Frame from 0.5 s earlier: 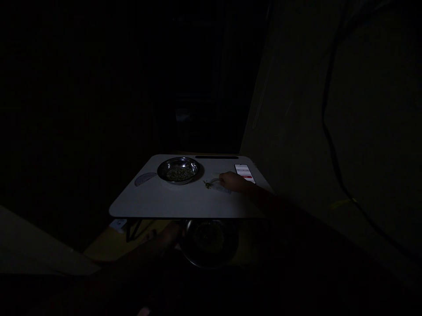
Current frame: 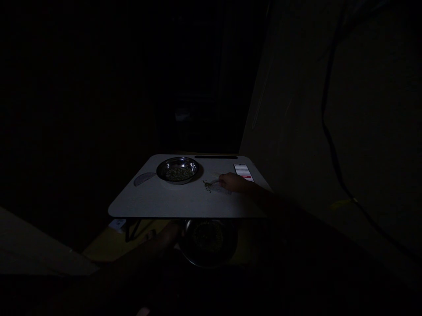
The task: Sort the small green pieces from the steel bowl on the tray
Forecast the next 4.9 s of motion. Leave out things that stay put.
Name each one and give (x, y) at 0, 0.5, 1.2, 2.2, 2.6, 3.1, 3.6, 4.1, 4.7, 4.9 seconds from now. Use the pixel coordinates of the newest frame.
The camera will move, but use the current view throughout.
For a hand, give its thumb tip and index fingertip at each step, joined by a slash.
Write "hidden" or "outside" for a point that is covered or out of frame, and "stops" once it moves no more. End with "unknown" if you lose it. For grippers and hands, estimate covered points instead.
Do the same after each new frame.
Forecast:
clear plastic protractor: (218, 185) (217, 185) (218, 186) (215, 190) (214, 192) (216, 197) (211, 200) (205, 205) (203, 209) (203, 209)
right hand: (220, 184)/(221, 183) (219, 183)/(220, 183) (219, 185)/(219, 184) (217, 188)/(218, 186) (215, 189)/(215, 189) (216, 194)/(217, 193) (212, 198)/(216, 197) (207, 202)/(209, 200) (205, 206)/(206, 203) (205, 207)/(206, 204)

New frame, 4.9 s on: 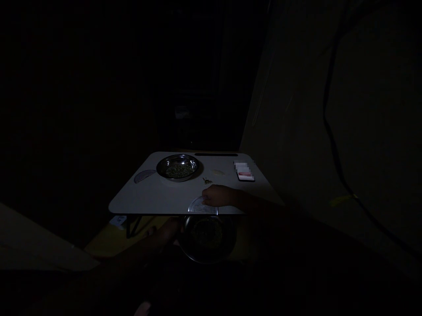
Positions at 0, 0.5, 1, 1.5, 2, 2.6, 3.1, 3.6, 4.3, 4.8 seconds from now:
clear plastic protractor: (202, 206) (215, 192) (223, 181) (223, 182) (219, 181) (219, 182) (217, 183) (213, 182) (212, 188) (219, 188)
right hand: (204, 204)/(205, 201) (217, 189)/(217, 188) (226, 180)/(227, 180) (225, 180)/(227, 180) (222, 179)/(223, 179) (220, 180)/(221, 180) (216, 180)/(217, 180) (214, 181)/(215, 181) (214, 188)/(216, 194) (221, 188)/(222, 193)

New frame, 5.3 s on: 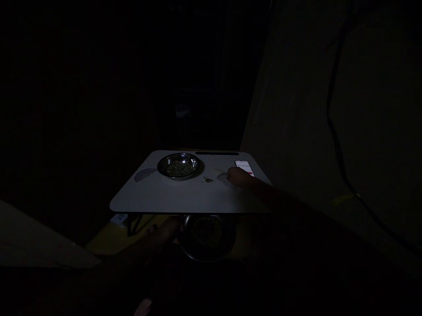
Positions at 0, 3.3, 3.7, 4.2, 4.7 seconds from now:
clear plastic protractor: (226, 179) (221, 178) stops

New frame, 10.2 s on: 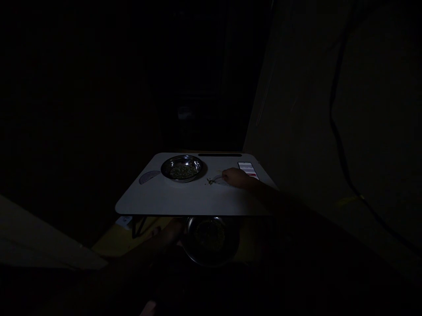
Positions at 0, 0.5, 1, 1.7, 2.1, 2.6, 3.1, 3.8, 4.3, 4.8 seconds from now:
clear plastic protractor: (221, 180) (221, 181) (221, 181) (220, 180) (220, 181) (221, 182) (222, 183) (221, 186) (217, 191) (214, 198)
right hand: (224, 178)/(224, 179) (224, 179)/(224, 179) (223, 179)/(223, 180) (222, 179)/(222, 180) (222, 180)/(222, 181) (223, 180)/(223, 180) (224, 181)/(223, 182) (220, 184)/(220, 185) (218, 187)/(218, 189) (214, 195)/(215, 195)

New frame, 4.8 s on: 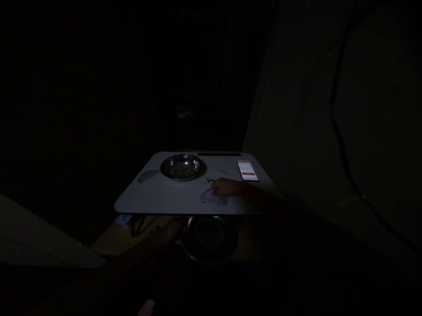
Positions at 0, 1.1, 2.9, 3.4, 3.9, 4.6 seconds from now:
clear plastic protractor: (213, 197) (228, 182) (225, 180) (223, 182) (220, 191) (211, 201)
right hand: (214, 194)/(214, 194) (232, 180)/(232, 181) (228, 177)/(229, 178) (223, 180)/(224, 180) (222, 189)/(223, 191) (212, 198)/(215, 201)

